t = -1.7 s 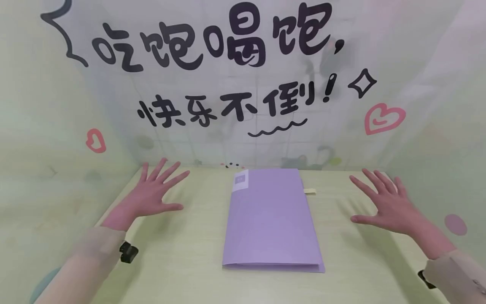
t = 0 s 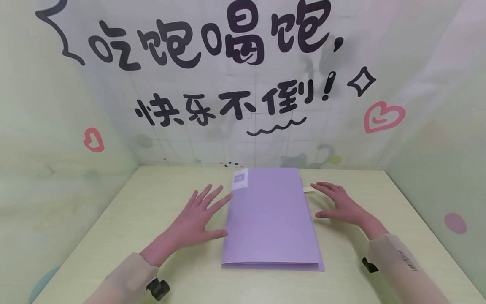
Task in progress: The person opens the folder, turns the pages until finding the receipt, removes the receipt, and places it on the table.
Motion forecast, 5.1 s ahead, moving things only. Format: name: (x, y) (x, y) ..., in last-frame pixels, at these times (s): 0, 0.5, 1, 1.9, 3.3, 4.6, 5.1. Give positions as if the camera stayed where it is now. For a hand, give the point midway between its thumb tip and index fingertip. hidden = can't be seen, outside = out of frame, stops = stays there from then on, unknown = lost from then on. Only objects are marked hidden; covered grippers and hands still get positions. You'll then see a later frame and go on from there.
purple folder: (271, 216) (271, 216) (271, 216) (269, 215) (268, 211) (262, 208) (258, 209)
left hand: (223, 214) (235, 225) (245, 238) (256, 248) (252, 248) (233, 238) (228, 238)
right hand: (306, 200) (302, 205) (302, 209) stops

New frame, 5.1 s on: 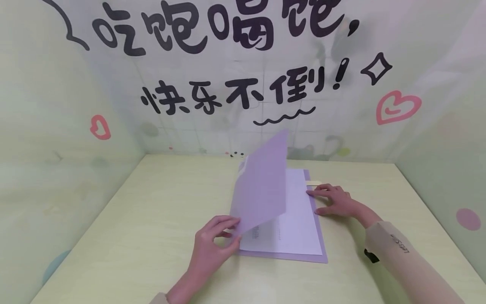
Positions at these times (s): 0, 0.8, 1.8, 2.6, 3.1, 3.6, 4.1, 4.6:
purple folder: (264, 201) (255, 202) (234, 203) (229, 204) stops
left hand: (233, 229) (223, 229) (194, 223) (143, 214) (134, 217) (135, 223) (136, 230) (139, 235)

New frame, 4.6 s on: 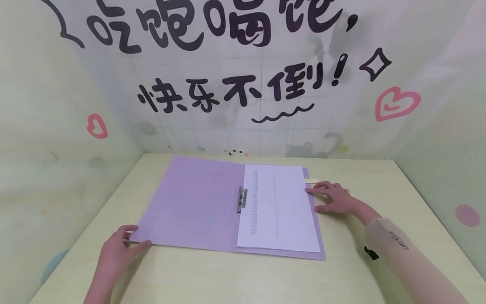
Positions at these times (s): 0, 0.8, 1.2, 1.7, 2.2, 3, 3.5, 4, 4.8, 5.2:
left hand: (137, 234) (154, 229) (168, 221) stops
right hand: (304, 200) (305, 200) (304, 200) (304, 199) (303, 199) (304, 193) (301, 168) (297, 172) (295, 178) (295, 177)

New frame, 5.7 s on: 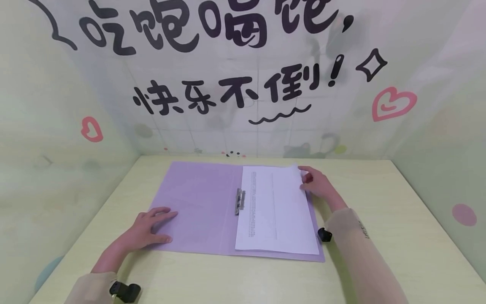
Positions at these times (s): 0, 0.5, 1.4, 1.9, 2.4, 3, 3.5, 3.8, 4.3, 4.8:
white printed sheet: (274, 208) (274, 206) (275, 205) (273, 203) (257, 200) (221, 196) (211, 202) (208, 205) stops
right hand: (293, 177) (294, 172) (291, 166) (276, 157) (246, 149) (219, 150) (204, 160) (199, 169) (193, 179) (194, 184)

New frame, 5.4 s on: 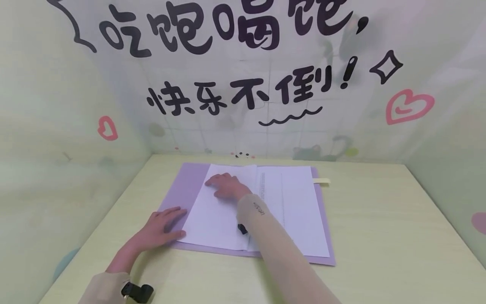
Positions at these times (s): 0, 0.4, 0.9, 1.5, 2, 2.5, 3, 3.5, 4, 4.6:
left hand: (179, 221) (189, 220) (193, 228) stops
right hand: (204, 188) (204, 189) (204, 187) (240, 159) (284, 167) (301, 182) (306, 187) stops

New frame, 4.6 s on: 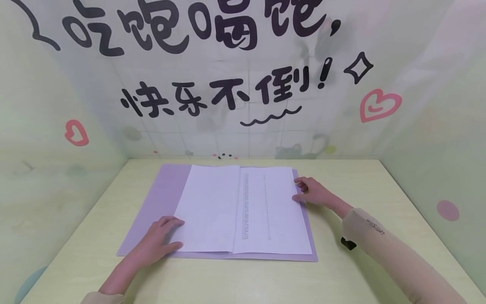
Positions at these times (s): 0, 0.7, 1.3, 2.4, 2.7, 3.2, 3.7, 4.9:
white printed sheet: (270, 209) (269, 208) (269, 207) (266, 206) (259, 204) (248, 203) (234, 196) (207, 205)
right hand: (287, 189) (287, 184) (286, 179) (270, 163) (260, 156) (247, 150) (229, 143) (188, 164)

